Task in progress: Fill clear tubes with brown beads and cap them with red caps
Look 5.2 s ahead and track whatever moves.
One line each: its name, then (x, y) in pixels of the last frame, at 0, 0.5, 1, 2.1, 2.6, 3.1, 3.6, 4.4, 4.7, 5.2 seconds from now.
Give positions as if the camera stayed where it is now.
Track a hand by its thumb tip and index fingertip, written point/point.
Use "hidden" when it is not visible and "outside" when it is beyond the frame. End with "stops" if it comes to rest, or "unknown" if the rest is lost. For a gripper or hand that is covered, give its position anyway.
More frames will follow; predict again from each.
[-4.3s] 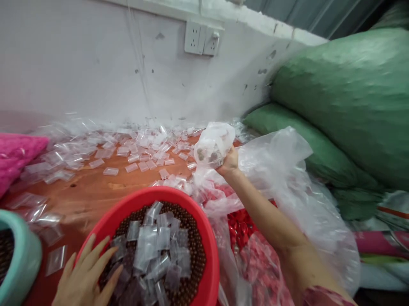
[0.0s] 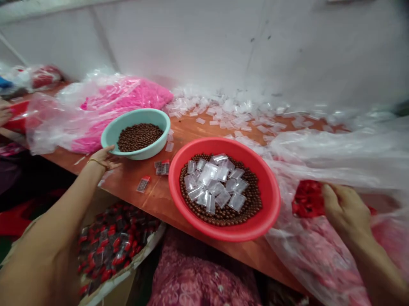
teal plastic basin: (136, 134) (132, 131) (125, 126) (222, 117) (151, 118) (117, 119) (116, 123) (112, 140) stops
batch of brown beads: (139, 137) (137, 135) (133, 133) (213, 165) (219, 187) stops
small clear tube: hidden hidden hidden hidden hidden hidden hidden (203, 178) (212, 178) (228, 179)
right hand: (323, 188)/(309, 180) (188, 121)/(185, 131) (181, 126)/(182, 127) (235, 157)/(232, 153) (242, 153)/(237, 152) (248, 200)/(243, 197) (224, 208)/(223, 207) (244, 187)/(238, 181) (291, 209)/(279, 199) (302, 210)/(305, 209)

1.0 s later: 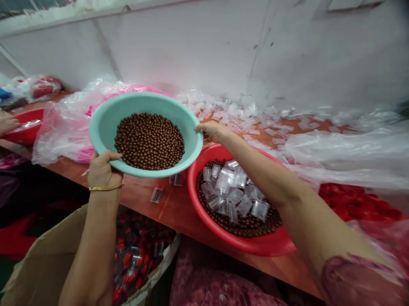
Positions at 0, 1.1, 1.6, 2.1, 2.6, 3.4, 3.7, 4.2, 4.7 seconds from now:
teal plastic basin: (146, 135) (260, 124) (172, 125) (130, 126) (133, 132) (145, 152) stops
batch of brown beads: (150, 141) (234, 171) (242, 194) stops
small clear tube: hidden hidden hidden hidden hidden (229, 186) (237, 186) (253, 185) (258, 183)
left hand: (119, 155)/(110, 149) (203, 166)/(196, 175) unknown
right hand: (194, 132)/(194, 132) (251, 161)/(248, 157) (259, 157)/(253, 156) (273, 206)/(266, 203) (249, 216)/(246, 214) (272, 194)/(262, 187) (325, 215)/(308, 205) (324, 213)/(325, 212) (362, 201)/(367, 204)

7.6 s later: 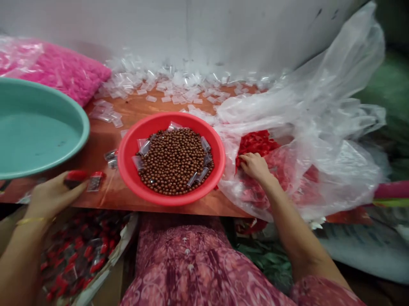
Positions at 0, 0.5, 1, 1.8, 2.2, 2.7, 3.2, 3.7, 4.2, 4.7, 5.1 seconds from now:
small clear tube: (136, 161) (97, 149) stops
small red cap: (139, 156) (99, 143) stops
small clear tube: hidden hidden (183, 164) (184, 156) (176, 156) (179, 146) (183, 152) (185, 153) (183, 154) (187, 165) (186, 165)
small red cap: hidden hidden (246, 155) (203, 151) (200, 150) (202, 149) (202, 144) (195, 142) (191, 147) (197, 161) (194, 163)
right hand: (242, 161)/(239, 158) (241, 158)/(243, 159) (250, 144)/(243, 148) (203, 148)/(198, 151) (197, 151)/(194, 151) (200, 149)/(197, 149) (200, 144)/(194, 143) (194, 144)/(186, 139) (186, 154)/(179, 144) (195, 123)/(173, 133) (182, 126)/(166, 129)

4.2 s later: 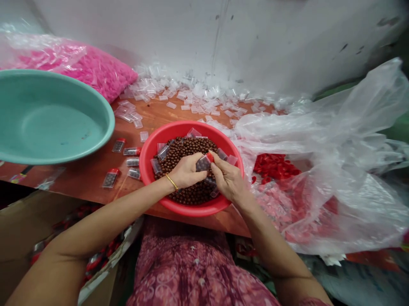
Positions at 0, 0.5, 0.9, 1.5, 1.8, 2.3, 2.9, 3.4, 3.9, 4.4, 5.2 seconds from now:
small clear tube: (203, 164) (205, 175) (203, 175) (138, 162) (104, 155) stops
small red cap: (210, 157) (214, 173) (210, 173) (146, 164) (110, 159) stops
small clear tube: hidden hidden hidden hidden hidden (189, 172) (197, 165) (203, 160) (200, 155) (201, 158) (200, 153)
small red cap: hidden hidden hidden hidden hidden (246, 145) (214, 148) (218, 147) (213, 150) (207, 149) (211, 139)
left hand: (206, 172)/(204, 170) (206, 182)/(203, 181) (203, 179)/(202, 174) (154, 154)/(148, 148) (207, 178)/(209, 177) (185, 165)/(190, 163) (181, 160)/(180, 162) (200, 165)/(203, 164) (207, 165)/(208, 156) (209, 168)/(208, 160) (200, 164)/(204, 156)
right hand: (210, 165)/(203, 154) (225, 137)/(198, 142) (212, 137)/(191, 137) (257, 176)/(255, 178) (251, 175)/(254, 174) (246, 151)/(245, 141) (211, 152)/(210, 150) (213, 152)/(215, 148) (213, 152)/(213, 152) (211, 153)/(204, 148) (205, 144)/(207, 149)

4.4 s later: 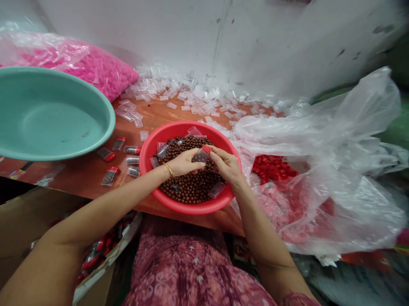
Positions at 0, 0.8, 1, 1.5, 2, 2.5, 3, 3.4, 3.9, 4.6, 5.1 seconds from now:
small clear tube: (201, 157) (200, 152) (199, 152) (200, 152) (203, 150) (201, 156) (205, 167) (201, 149) (121, 144) (120, 147) (120, 147)
small red cap: (206, 149) (211, 139) (208, 141) (213, 144) (209, 141) (206, 151) (212, 166) (209, 145) (126, 141) (122, 139) (122, 139)
small clear tube: hidden hidden hidden hidden hidden hidden hidden hidden hidden (219, 185) (188, 161)
left hand: (208, 167)/(207, 159) (199, 163)/(203, 155) (198, 163)/(203, 156) (198, 162)/(207, 155) (207, 161)/(208, 155) (205, 165)/(203, 163) (204, 175)/(205, 173) (202, 156)/(202, 151) (125, 143)/(126, 137) (221, 192)/(212, 186) (187, 164)/(181, 165)
right hand: (210, 153)/(203, 147) (204, 143)/(206, 148) (199, 146)/(203, 151) (208, 144)/(204, 148) (212, 143)/(204, 142) (208, 158)/(201, 148) (214, 133)/(196, 132) (252, 122)/(228, 124) (260, 167)/(261, 162) (250, 172)/(251, 169) (263, 163)/(264, 167)

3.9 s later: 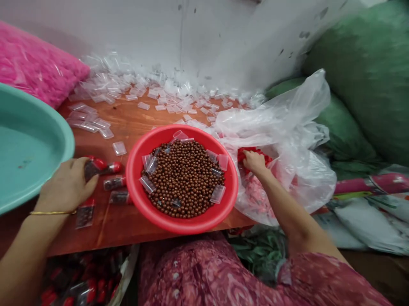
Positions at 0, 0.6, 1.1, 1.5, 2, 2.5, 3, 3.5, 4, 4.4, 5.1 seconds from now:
small clear tube: hidden (218, 189) (180, 171) (190, 161) (200, 159) (198, 166) (200, 170) (200, 183) (90, 170) (92, 175) (96, 184)
small red cap: hidden (241, 164) (245, 159) (249, 153) (224, 149) (202, 158) (206, 166) (207, 182) (91, 161) (96, 167) (106, 178)
left hand: (98, 169)/(96, 160) (225, 198)/(213, 192) (184, 177)/(177, 178) (191, 166)/(191, 165) (213, 169)/(209, 159) (211, 176)/(207, 169) (209, 182)/(205, 181) (205, 189)/(202, 182) (119, 169)/(109, 175) (163, 163)/(153, 160) (215, 159)/(213, 156)
right hand: (244, 159)/(243, 154) (238, 166)/(237, 163) (249, 157)/(250, 159) (258, 153)/(250, 154) (233, 153)/(223, 152) (214, 166)/(201, 155) (220, 158)/(204, 162) (203, 156)/(178, 154) (250, 157)/(245, 154) (240, 167)/(235, 165) (236, 169)/(235, 167)

